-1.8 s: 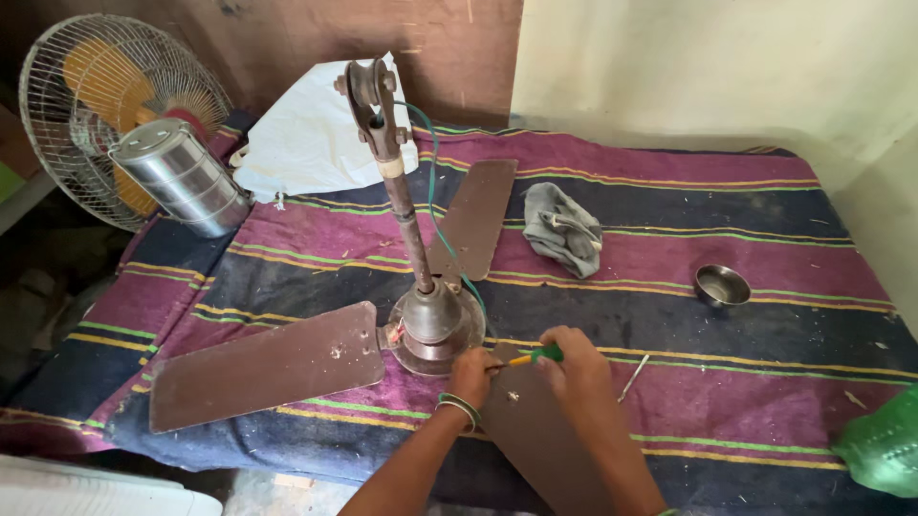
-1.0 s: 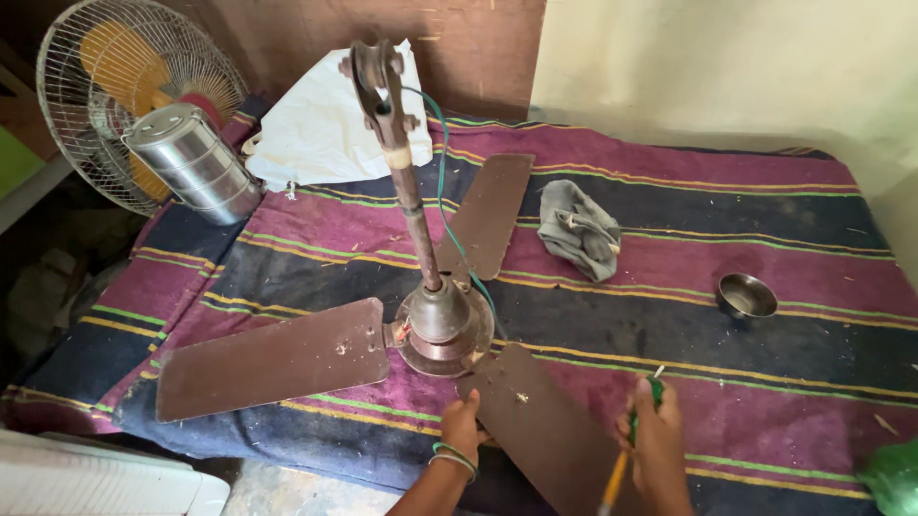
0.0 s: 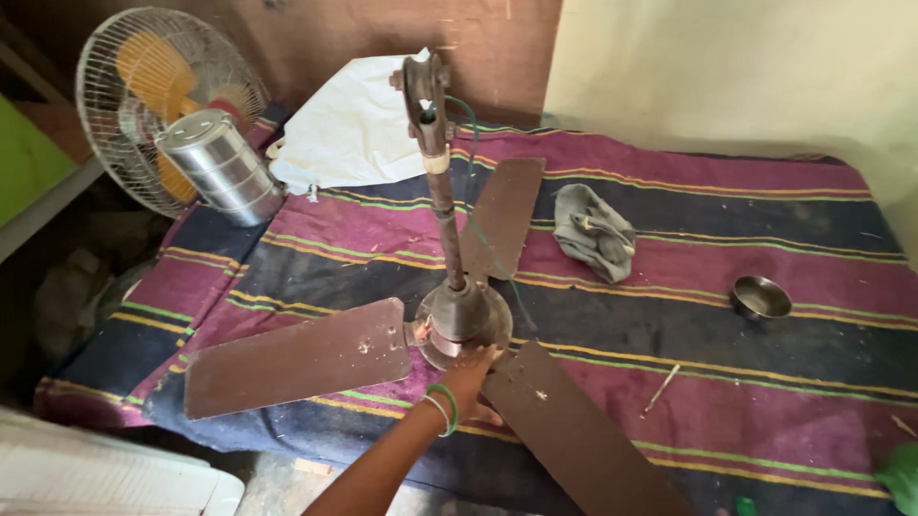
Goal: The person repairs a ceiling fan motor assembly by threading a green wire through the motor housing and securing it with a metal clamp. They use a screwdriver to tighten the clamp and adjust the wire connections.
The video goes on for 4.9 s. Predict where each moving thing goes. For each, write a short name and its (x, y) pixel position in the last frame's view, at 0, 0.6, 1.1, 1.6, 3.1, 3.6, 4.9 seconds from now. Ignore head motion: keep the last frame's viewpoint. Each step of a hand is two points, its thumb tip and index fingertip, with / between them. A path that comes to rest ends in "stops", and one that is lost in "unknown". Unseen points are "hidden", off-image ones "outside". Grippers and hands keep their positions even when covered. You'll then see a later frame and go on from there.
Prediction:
green and yellow screwdriver: (744, 506) outside (724, 399) (533, 326) (525, 316) (525, 315) (517, 298)
left hand: (498, 427)/(496, 345) (492, 419)/(490, 345) (490, 418)/(492, 351) (485, 403)/(490, 356) (491, 411)/(492, 357) (489, 413)/(492, 356) (513, 328)/(518, 319)
right hand: (716, 466)/(735, 467) (753, 485)/(770, 504) (700, 374)/(698, 373) (528, 301)/(529, 313) (520, 293)/(520, 304) (519, 292)/(518, 304) (496, 283)/(512, 310)

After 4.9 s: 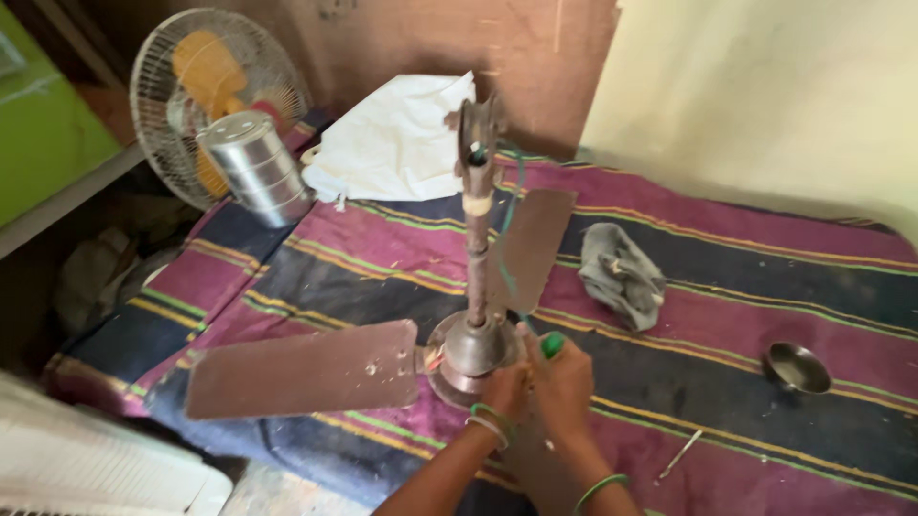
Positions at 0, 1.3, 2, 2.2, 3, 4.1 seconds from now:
green and yellow screwdriver: (546, 350) (524, 381) (530, 372) (529, 365) (521, 368) (522, 362)
left hand: (535, 375)/(541, 365) (529, 391)/(528, 395) (534, 397)/(532, 399) (529, 386)/(533, 378) (539, 380)/(527, 388) (536, 377)/(528, 381)
right hand: (527, 332)/(540, 361) (536, 326)/(538, 355) (561, 318)/(550, 350) (539, 316)/(533, 342) (504, 316)/(523, 356) (506, 306)/(523, 345)

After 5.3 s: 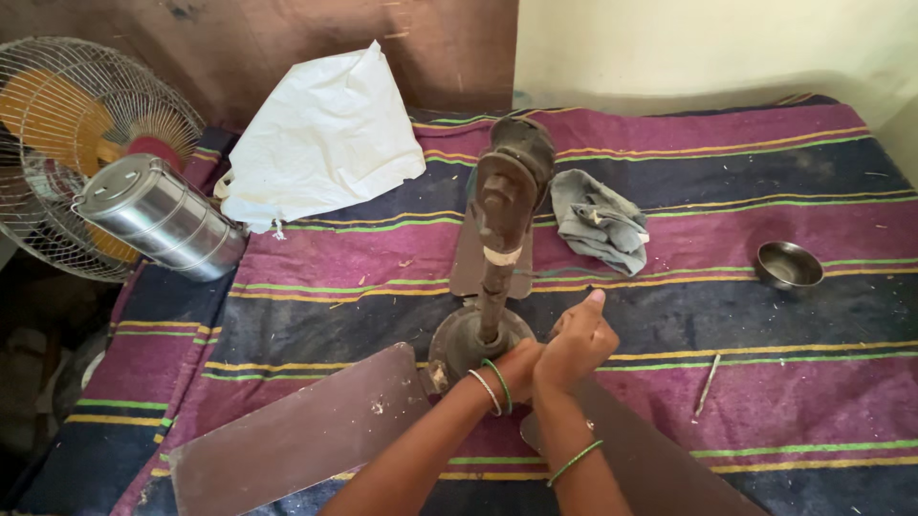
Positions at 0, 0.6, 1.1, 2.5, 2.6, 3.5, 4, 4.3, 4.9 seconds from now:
green and yellow screwdriver: hidden (532, 355) hidden hidden hidden (579, 381) (563, 356) (559, 347) (569, 340)
left hand: (553, 383)/(558, 371) (542, 357)/(537, 357) (543, 350)/(540, 337) (535, 371)/(535, 360) (537, 378)/(542, 362) (584, 360)/(572, 355) (562, 362)/(562, 349) (561, 345)/(559, 335) (556, 360)/(549, 357)
right hand: (597, 295)/(566, 335) (536, 309)/(540, 346) (498, 341)/(515, 354) (534, 296)/(552, 330) (547, 295)/(552, 327) (553, 340)/(560, 351) (536, 310)/(565, 339) (542, 304)/(558, 330) (565, 281)/(567, 304)

